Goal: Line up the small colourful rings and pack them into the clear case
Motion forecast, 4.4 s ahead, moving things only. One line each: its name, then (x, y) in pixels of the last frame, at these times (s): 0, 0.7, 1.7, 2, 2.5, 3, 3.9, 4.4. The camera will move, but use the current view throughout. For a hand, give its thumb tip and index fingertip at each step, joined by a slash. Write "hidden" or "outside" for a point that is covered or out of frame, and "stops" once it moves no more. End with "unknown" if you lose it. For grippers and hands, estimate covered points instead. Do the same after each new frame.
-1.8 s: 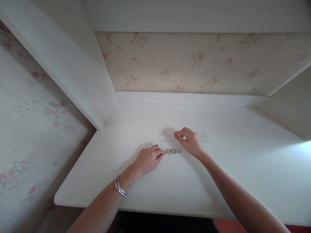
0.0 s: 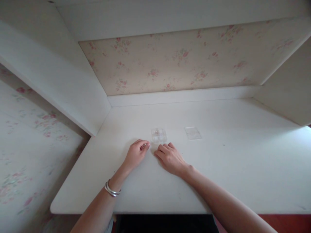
small pink ring: hidden hidden (154, 154) (154, 154) (154, 154) (154, 155) (156, 140) (157, 131)
left hand: (149, 144)/(150, 146) (154, 155)/(156, 157) (151, 148)/(152, 150) (152, 135)/(152, 136) (153, 129)/(154, 130) (143, 141)/(145, 142) (145, 145)/(148, 147) (145, 146)/(148, 148)
right hand: (158, 155)/(156, 157) (158, 129)/(157, 130) (167, 144)/(165, 145) (167, 146)/(164, 147) (167, 146)/(164, 146) (156, 157)/(156, 158) (157, 141)/(156, 142) (158, 129)/(158, 130)

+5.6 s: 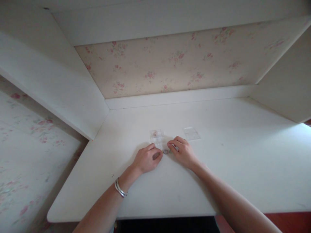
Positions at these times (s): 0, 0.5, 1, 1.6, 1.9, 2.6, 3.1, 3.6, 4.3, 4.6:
small yellow ring: hidden (162, 154) (161, 153) (160, 153) (160, 153) (160, 153) (160, 154) (154, 140) stops
left hand: (162, 154)/(162, 154) (158, 155)/(161, 154) (154, 144)/(155, 143) (149, 142)/(151, 141) (153, 146)/(155, 145) (158, 156)/(160, 157) (158, 151)/(159, 153) (153, 142)/(154, 141) (151, 143)/(153, 144) (160, 155)/(161, 156)
right hand: (170, 144)/(168, 145) (168, 147)/(166, 148) (163, 153)/(160, 152) (162, 154)/(160, 155) (162, 151)/(160, 151) (160, 136)/(159, 136) (166, 142)/(165, 143) (161, 155)/(160, 156) (161, 153)/(160, 155) (160, 140)/(158, 141)

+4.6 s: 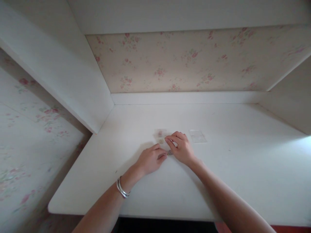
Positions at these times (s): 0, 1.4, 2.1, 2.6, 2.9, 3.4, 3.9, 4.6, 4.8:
small purple ring: (170, 153) (170, 152) (169, 152) (172, 141) (170, 133) (167, 137) stops
left hand: (166, 155)/(167, 156) (160, 137)/(161, 139) (162, 143)/(164, 142) (161, 145)/(162, 146) (169, 152)/(169, 152) (171, 155)/(172, 155) (167, 145)/(169, 144) (165, 137)/(166, 138) (165, 145)/(166, 146)
right hand: (167, 140)/(165, 140) (173, 152)/(171, 153) (173, 152)/(170, 154) (175, 143)/(171, 142) (173, 135)/(170, 133) (177, 134)/(174, 133) (179, 145)/(176, 145) (175, 156)/(174, 156) (173, 155)/(173, 157)

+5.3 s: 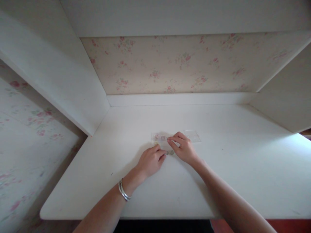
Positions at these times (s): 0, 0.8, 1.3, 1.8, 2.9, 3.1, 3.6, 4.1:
left hand: (165, 155)/(167, 155) (166, 155)/(167, 157) (163, 136)/(164, 138) (159, 142)/(161, 143) (165, 159)/(166, 160) (165, 150)/(165, 151) (163, 134)/(163, 136) (156, 148)/(157, 148)
right hand: (170, 141)/(167, 140) (173, 143)/(171, 143) (169, 158)/(168, 158) (169, 156)/(168, 159) (175, 145)/(173, 145) (177, 145)/(174, 146) (176, 148)/(173, 148) (174, 154)/(172, 156)

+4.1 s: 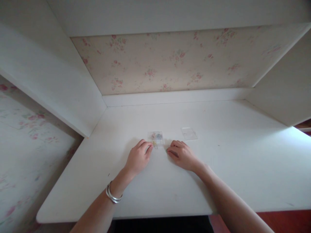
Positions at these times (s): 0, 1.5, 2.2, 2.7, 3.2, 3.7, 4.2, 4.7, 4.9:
clear plastic compartment case: (156, 138) (156, 138) (156, 138) (156, 138) (156, 138) (156, 139) (157, 140) (161, 143) (161, 143)
clear plastic lid: (189, 133) (189, 133) (189, 133) (189, 133) (189, 133) (189, 133) (187, 134) (185, 133) (181, 133)
small yellow ring: (154, 143) (154, 143) (154, 143) (154, 143) (154, 143) (155, 144) (155, 143) (159, 147) hidden
small blue ring: (159, 136) (159, 136) (159, 136) (159, 136) (159, 136) (159, 137) (160, 137) (164, 140) (164, 140)
small green ring: (167, 151) hidden hidden (168, 153) (167, 153) (163, 142) (160, 144) (165, 147) (165, 148)
left hand: (152, 147)/(153, 147) (168, 153)/(167, 155) (167, 154)/(168, 155) (160, 143)/(161, 142) (151, 140)/(153, 140) (150, 141)/(152, 138) (151, 141)/(151, 139) (155, 144)/(155, 140) (159, 147)/(156, 135)
right hand: (171, 152)/(169, 154) (175, 141)/(171, 142) (173, 143)/(170, 143) (173, 149)/(170, 151) (171, 155)/(169, 158) (166, 142)/(164, 143) (179, 134)/(179, 131) (185, 133)/(186, 128) (186, 130)/(180, 127)

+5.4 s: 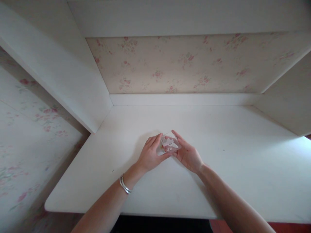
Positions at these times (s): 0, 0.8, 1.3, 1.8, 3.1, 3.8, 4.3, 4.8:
left hand: (171, 153)/(164, 134) (163, 149)/(160, 133) (163, 151)/(159, 134) (164, 152)/(159, 135) (165, 153)/(161, 135) (165, 153)/(161, 136) (165, 150)/(161, 135) (164, 150)/(163, 136)
right hand: (178, 139)/(172, 130) (173, 141)/(170, 136) (172, 141)/(170, 137) (172, 141)/(169, 139) (175, 141)/(171, 138) (173, 143)/(169, 141) (173, 142)/(171, 136) (171, 145)/(169, 137)

